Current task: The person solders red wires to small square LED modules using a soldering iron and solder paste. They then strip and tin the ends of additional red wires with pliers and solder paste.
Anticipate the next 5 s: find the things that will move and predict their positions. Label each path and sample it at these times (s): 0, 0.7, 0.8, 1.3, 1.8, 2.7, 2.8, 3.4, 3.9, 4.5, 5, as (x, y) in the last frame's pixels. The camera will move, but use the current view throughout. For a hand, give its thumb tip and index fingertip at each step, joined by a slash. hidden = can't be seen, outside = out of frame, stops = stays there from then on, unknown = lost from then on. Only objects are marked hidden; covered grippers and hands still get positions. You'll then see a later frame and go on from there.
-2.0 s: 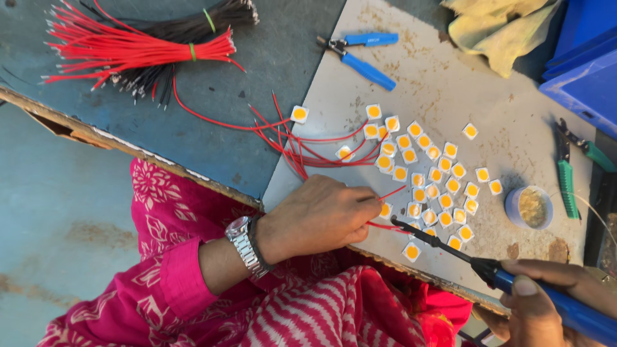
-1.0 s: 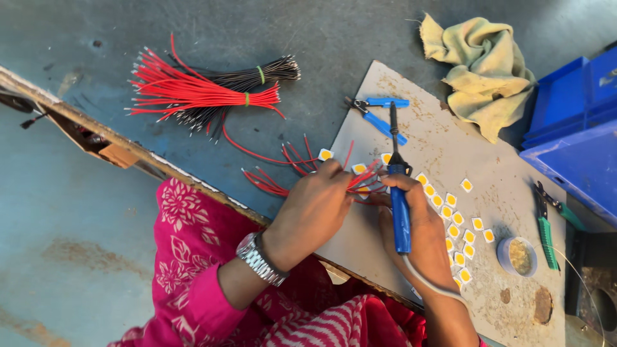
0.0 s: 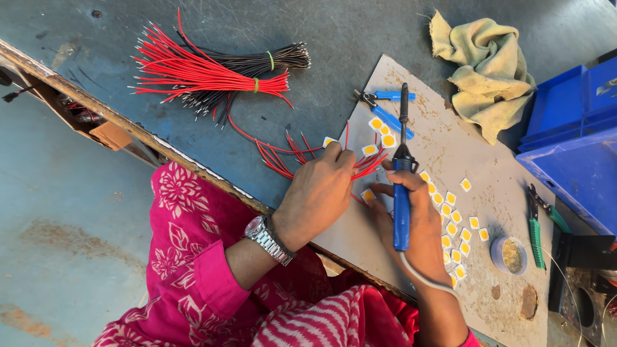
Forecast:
blue soldering iron: (402, 175) (415, 187) (414, 181) (484, 207) (460, 244) (451, 254) (454, 254) (453, 254) (458, 256) (554, 320) (500, 335)
small bunch of red wires: (357, 172) (355, 184) (357, 180) (361, 178) (383, 213) (403, 228) (397, 232) (391, 252) (398, 277) (395, 280) (395, 283)
square LED module: (369, 150) (371, 159) (374, 157) (376, 157) (386, 156) stops
square LED module: (368, 196) (378, 210) (379, 209) (400, 223) stops
square LED module: (412, 276) (412, 276) (412, 276) (412, 276) (412, 276) (434, 262) (433, 262) (425, 259) (418, 261) (406, 260) (406, 260)
left hand: (349, 174)/(345, 166) (349, 183)/(347, 173) (352, 182)/(348, 174) (365, 183)/(358, 171) (381, 220)/(380, 211) (398, 234)/(412, 218) (391, 239)/(402, 223) (399, 262)/(398, 253) (404, 268)/(408, 263) (397, 271)/(408, 259) (397, 279)/(400, 263)
right hand: (370, 202)/(394, 175) (378, 212)/(404, 183) (379, 214)/(406, 184) (425, 235)/(478, 209) (413, 258)/(452, 244) (414, 270)/(445, 258) (416, 270)/(449, 259) (411, 269)/(448, 261) (421, 270)/(455, 264) (557, 343)/(563, 324) (514, 336)/(509, 329)

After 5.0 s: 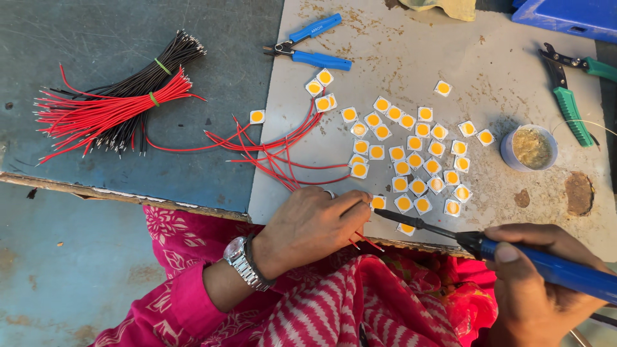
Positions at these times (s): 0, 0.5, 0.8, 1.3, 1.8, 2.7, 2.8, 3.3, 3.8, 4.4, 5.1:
blue soldering iron: (494, 251) (480, 247) (490, 249) (478, 245) (489, 248) (483, 250) (485, 251) (481, 250) (548, 227) (441, 212) (418, 207)
small bunch of red wires: (357, 234) (359, 234) (360, 233) (360, 231) (363, 230) (363, 229) (360, 229) (337, 208) (320, 176) (338, 188) (347, 229)
square LED module: (378, 202) (378, 202) (378, 202) (378, 202) (378, 202) (378, 202) (378, 202) (362, 173) (336, 115) (337, 122) (337, 122)
square LED module: (407, 227) (407, 227) (407, 227) (407, 227) (407, 227) (407, 227) (407, 227) (407, 227) (407, 227) (403, 224) (376, 219)
left hand: (359, 229)/(355, 212) (360, 229)/(357, 214) (363, 235)/(357, 217) (361, 236)/(358, 217) (362, 232)/(360, 219) (365, 225)/(365, 213) (365, 224)/(363, 213) (351, 194)/(347, 188) (330, 166)/(327, 153) (350, 189)/(349, 171) (353, 232)/(352, 221)
right hand: (509, 247)/(504, 241) (481, 243)/(486, 230) (498, 238)/(499, 232) (479, 243)/(484, 225) (496, 246)/(498, 229) (488, 246)/(489, 231) (490, 246)/(490, 231) (479, 244)/(478, 229) (549, 258)/(558, 227) (394, 230)/(428, 208) (379, 230)/(407, 211)

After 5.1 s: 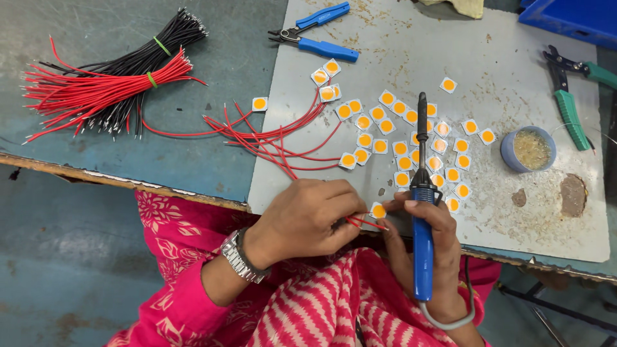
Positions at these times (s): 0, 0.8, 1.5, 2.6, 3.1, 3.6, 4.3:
blue soldering iron: (422, 200) (459, 218) (519, 256) (477, 264) (482, 270) (473, 265) (557, 258)
small bunch of red wires: (351, 220) (358, 232) (357, 223) (362, 225) stops
right hand: (382, 223)/(412, 204) (410, 230)/(450, 223) (531, 290)/(575, 280) (480, 256)/(486, 245) (481, 264)/(482, 250) (471, 258)/(476, 242) (579, 271)/(581, 244)

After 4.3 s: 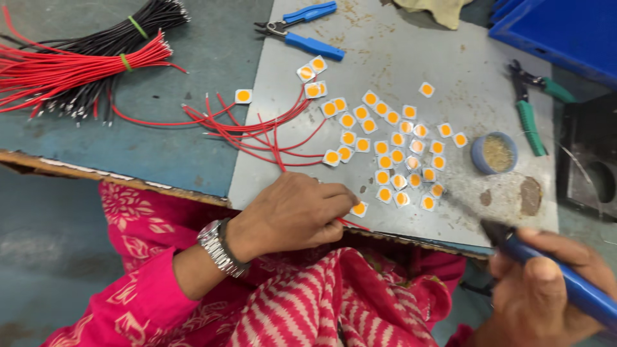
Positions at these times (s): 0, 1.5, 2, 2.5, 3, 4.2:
blue soldering iron: (519, 251) (499, 249) (461, 196) (408, 178) (402, 183) (470, 251)
small bunch of red wires: (343, 222) (325, 164) (332, 186) (329, 198) (328, 219) (336, 223)
square LED module: (359, 208) (341, 127) stops
square LED module: (385, 195) (385, 195) (385, 195) (372, 190) (365, 193) (363, 201)
left hand: (336, 222)/(343, 208) (327, 170)/(331, 155) (334, 187)/(347, 163) (343, 199)/(340, 190) (343, 205)/(336, 204) (340, 214)/(345, 204)
right hand: (537, 262)/(539, 238) (522, 251)/(548, 251) (441, 205)/(453, 193) (369, 201)/(396, 176) (369, 202)/(391, 185) (484, 257)/(483, 250)

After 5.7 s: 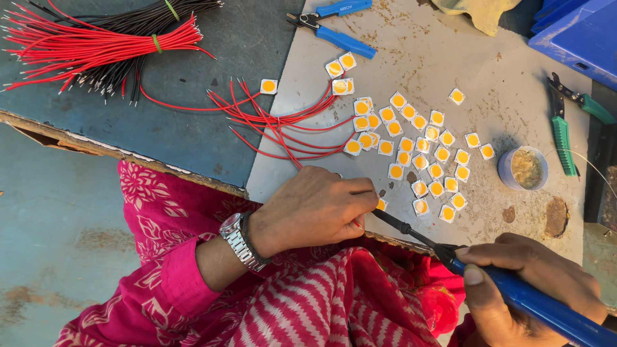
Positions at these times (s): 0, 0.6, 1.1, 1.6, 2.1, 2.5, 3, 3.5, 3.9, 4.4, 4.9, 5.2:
blue soldering iron: (465, 265) (490, 265) (472, 159) (413, 144) (419, 156) (425, 162) (409, 161) (405, 162) (493, 196) (493, 245) (473, 234) (480, 238)
small bunch of red wires: (355, 222) hidden hidden (292, 138) (299, 136) (321, 160) (351, 182) (292, 147) (292, 145) (296, 146) (299, 147) (301, 148)
square LED module: (381, 204) (377, 207) (361, 167) (313, 119) (318, 108) stops
square LED module: (395, 172) (395, 172) (395, 172) (387, 179) (378, 185) stops
left hand: (360, 215)/(355, 210) (357, 222)/(355, 214) (347, 187)/(342, 181) (298, 141)/(288, 134) (300, 146)/(300, 136) (330, 165)/(331, 154) (355, 190)/(352, 183) (354, 195)/(350, 187) (353, 193)/(349, 184) (351, 195)/(349, 189) (353, 197)/(354, 189) (356, 196)/(356, 189)
right hand: (470, 264)/(476, 250) (491, 261)/(495, 243) (449, 174)/(470, 157) (397, 177)/(404, 145) (400, 188)/(412, 157) (398, 189)/(419, 166) (376, 196)/(399, 172) (377, 198)/(398, 173) (482, 232)/(507, 203) (516, 247)/(514, 243) (474, 233)/(482, 223) (484, 237)/(491, 229)

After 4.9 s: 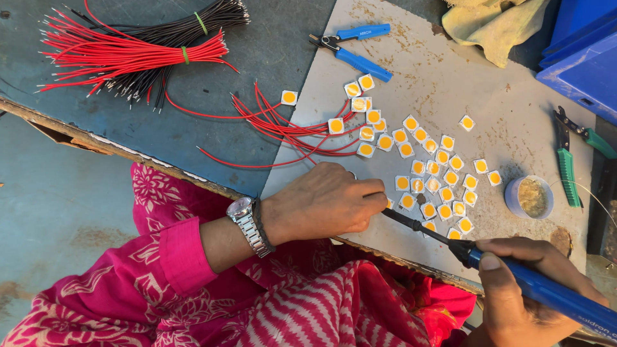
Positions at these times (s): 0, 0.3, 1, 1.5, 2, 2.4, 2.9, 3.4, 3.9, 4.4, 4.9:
blue soldering iron: (484, 260) (491, 265) (487, 261) (488, 262) (562, 204) (553, 299) (540, 303) (517, 275) (517, 218) (505, 218) (500, 234)
small bunch of red wires: (312, 161) (314, 162) (314, 161) (315, 163) (325, 166) (309, 156) (313, 168) (318, 181) stops
square LED module: (389, 203) (389, 203) (389, 203) (386, 203) (385, 202) (383, 202) (379, 177) (383, 182) stops
left hand: (364, 215)/(365, 206) (366, 213)/(367, 207) (368, 215)/(367, 208) (369, 215)/(367, 210) (382, 217)/(380, 213) (361, 202)/(362, 197) (359, 187)/(356, 179) (263, 90)/(255, 93) (260, 85)/(253, 89) (331, 91)/(326, 86) (290, 178)/(280, 116)
right hand: (486, 259)/(493, 250) (495, 264)/(502, 257) (494, 259)/(501, 247) (499, 262)/(503, 253) (560, 285)/(564, 275) (563, 311)/(569, 298) (534, 283)/(528, 273) (525, 287)/(513, 279) (514, 253)/(495, 244) (499, 251)/(490, 241) (494, 251)/(503, 235)

